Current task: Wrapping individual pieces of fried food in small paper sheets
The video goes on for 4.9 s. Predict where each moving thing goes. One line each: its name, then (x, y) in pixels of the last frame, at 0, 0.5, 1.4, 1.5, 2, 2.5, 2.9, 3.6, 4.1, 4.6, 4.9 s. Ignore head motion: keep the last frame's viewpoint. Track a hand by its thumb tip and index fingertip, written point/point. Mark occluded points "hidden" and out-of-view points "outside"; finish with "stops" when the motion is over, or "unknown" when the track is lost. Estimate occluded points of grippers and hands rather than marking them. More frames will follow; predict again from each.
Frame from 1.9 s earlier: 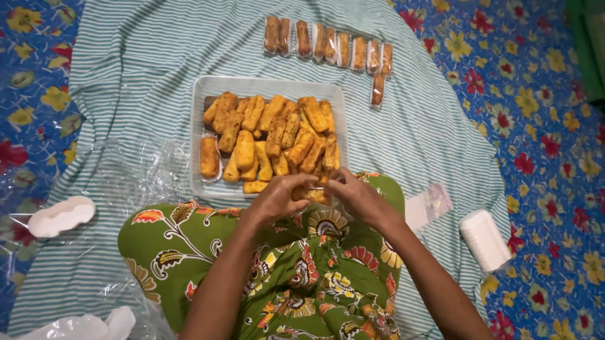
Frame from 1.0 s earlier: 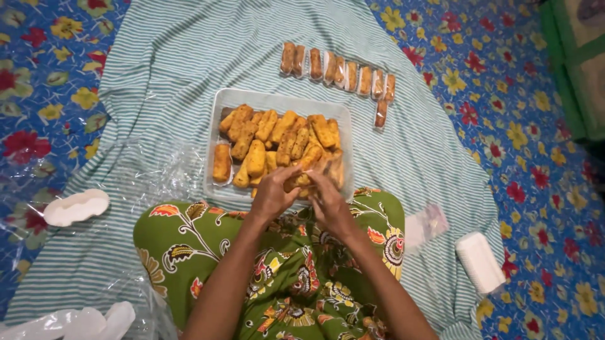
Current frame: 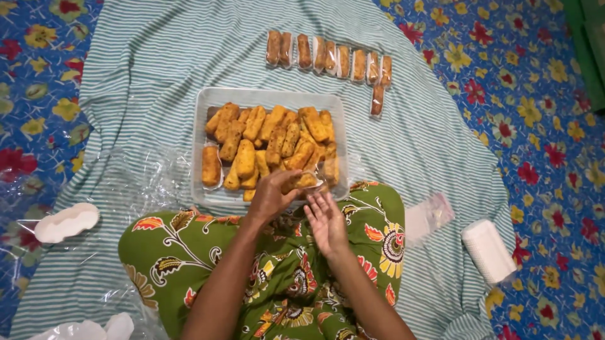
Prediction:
fried snack in white paper liner: (302, 181) (311, 180) (310, 176) (309, 176) (311, 178) (315, 175) (312, 176) (315, 177) (321, 178) (329, 168) (325, 167)
small clear plastic bag: (327, 178) (334, 173) (334, 162) (336, 162) (348, 164) (344, 165) (344, 165) (348, 167) (347, 168) (350, 155) (348, 152)
left hand: (298, 193)/(302, 172) (303, 193)/(307, 176) (303, 188)/(302, 171) (302, 188)/(301, 169) (308, 190)/(308, 170) (310, 185)/(308, 166) (311, 186)/(308, 165) (313, 187)/(308, 169) (313, 197)/(308, 174) (315, 188)/(311, 168) (312, 190)/(310, 169)
right hand: (328, 195)/(321, 190) (350, 179)/(332, 177) (336, 179)/(338, 162) (331, 180)/(337, 163) (347, 173)/(337, 168) (341, 165)/(333, 154) (328, 172)/(333, 159) (336, 167)/(329, 151) (339, 165)/(331, 155) (327, 170)/(317, 165) (318, 173)/(313, 153)

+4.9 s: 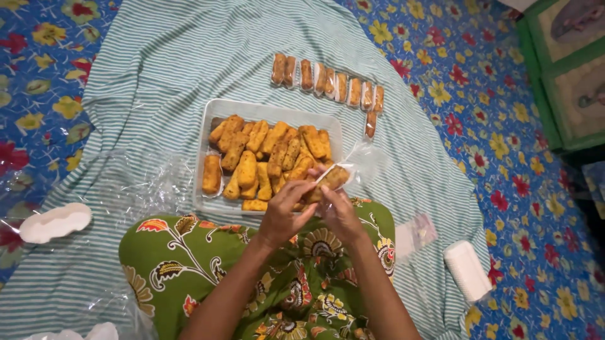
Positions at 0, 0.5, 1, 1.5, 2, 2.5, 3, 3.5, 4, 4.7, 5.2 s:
fried snack in white paper liner: (329, 182) (334, 185) (331, 189) (330, 183) (328, 174) (323, 178) (333, 176) (328, 189) (321, 212) (313, 207) (313, 208)
small clear plastic bag: (352, 169) (354, 171) (353, 174) (347, 169) (330, 173) (323, 180) (329, 184) (328, 200) (325, 215) (318, 209) (318, 209)
left hand: (316, 203)/(316, 183) (319, 205)/(318, 190) (318, 206)/(314, 197) (311, 199)/(306, 200) (307, 197)/(298, 194) (301, 195)/(293, 198) (306, 198)/(298, 205) (319, 211)/(311, 211) (315, 202)/(313, 196) (304, 193)/(301, 195) (306, 193)/(303, 197)
right hand: (323, 187)/(318, 169) (368, 173)/(342, 158) (346, 171)/(346, 161) (334, 173)/(332, 161) (315, 180)/(309, 176) (302, 193)/(301, 181) (311, 189)/(312, 185) (317, 212)/(321, 202) (332, 233)/(310, 217) (327, 221)/(324, 204) (329, 213)/(332, 214)

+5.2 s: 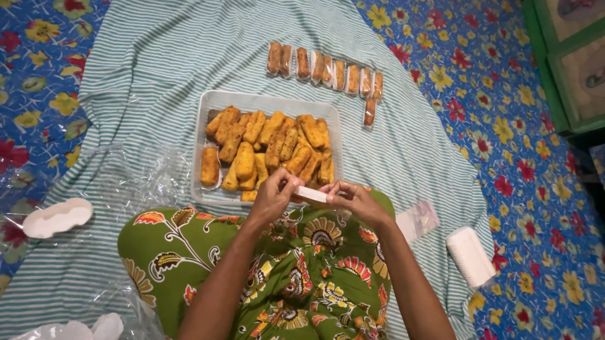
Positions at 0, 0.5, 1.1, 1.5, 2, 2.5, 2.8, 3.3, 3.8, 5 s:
small clear plastic bag: (316, 197) (316, 195) (316, 194) (317, 195) (317, 197) (322, 197) (328, 197) (326, 195) (323, 198) (313, 215)
left hand: (303, 182)/(301, 185) (302, 180)/(297, 185) (301, 181)/(292, 188) (297, 182)/(289, 187) (291, 186)/(289, 178) (297, 174)/(294, 180) (313, 212)/(310, 172) (316, 203)/(314, 178) (308, 201)/(308, 182) (306, 200)/(300, 186)
right hand: (327, 201)/(330, 201) (326, 191)/(335, 196) (328, 189)/(341, 197) (326, 189)/(339, 198) (326, 194)/(339, 201) (332, 191)/(345, 198) (337, 190)/(348, 194) (335, 187)/(337, 192) (342, 194)/(333, 203) (307, 204)/(302, 184)

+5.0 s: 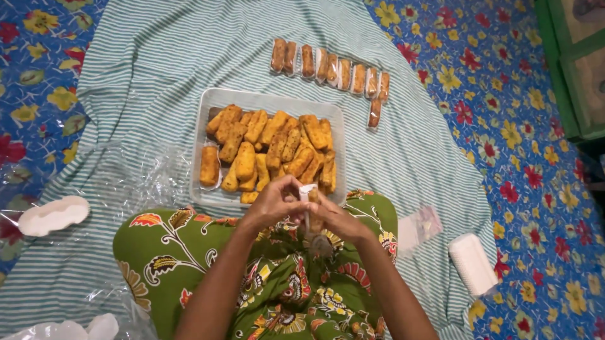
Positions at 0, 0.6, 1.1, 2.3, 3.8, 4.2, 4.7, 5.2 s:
fried snack in white paper liner: (311, 206) (316, 208) (316, 211) (319, 216) (344, 188) (358, 187) (364, 186) (364, 190)
small clear plastic bag: (315, 221) (320, 222) (320, 227) (325, 227) (334, 195) (345, 191) (353, 189) (351, 192)
left hand: (308, 206)/(302, 191) (309, 207)/(311, 190) (311, 214)/(315, 194) (308, 209)/(304, 201) (318, 209)/(312, 195) (310, 196)/(307, 192) (334, 216)/(328, 194) (324, 200)/(324, 200)
right hand: (309, 210)/(304, 188) (305, 230)/(306, 206) (304, 237)/(303, 213) (312, 241)/(310, 208) (363, 179)/(348, 171) (380, 179)/(365, 172) (388, 183)/(371, 175) (388, 186)/(370, 182)

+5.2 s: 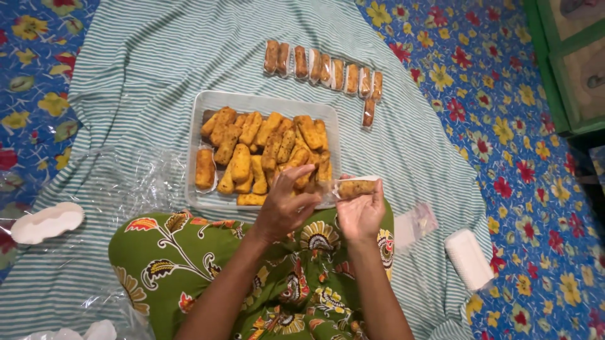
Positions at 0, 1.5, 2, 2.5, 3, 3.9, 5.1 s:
left hand: (318, 198)/(317, 198) (305, 192)/(304, 187) (315, 206)/(313, 200) (333, 223)/(337, 192) (333, 224)/(337, 194) (336, 221)/(340, 199) (320, 208)/(316, 204)
right hand: (381, 183)/(363, 180) (385, 186)/(370, 184) (387, 185)/(369, 182) (381, 190)/(365, 181) (364, 189)/(362, 181) (365, 187)/(360, 178) (334, 204)/(354, 184)

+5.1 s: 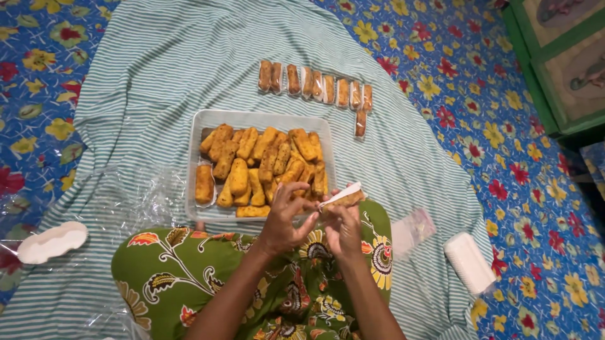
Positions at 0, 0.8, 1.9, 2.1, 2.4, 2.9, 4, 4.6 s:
fried snack in white paper liner: (343, 198) (343, 193) (339, 199) (342, 198) (355, 195) (340, 198) (348, 197) (343, 201)
right hand: (328, 209)/(347, 189) (331, 202)/(347, 182) (321, 210)/(334, 192) (329, 211)/(345, 191) (341, 206)/(360, 186) (328, 208)/(342, 190) (333, 208)/(352, 190) (328, 213)/(344, 194)

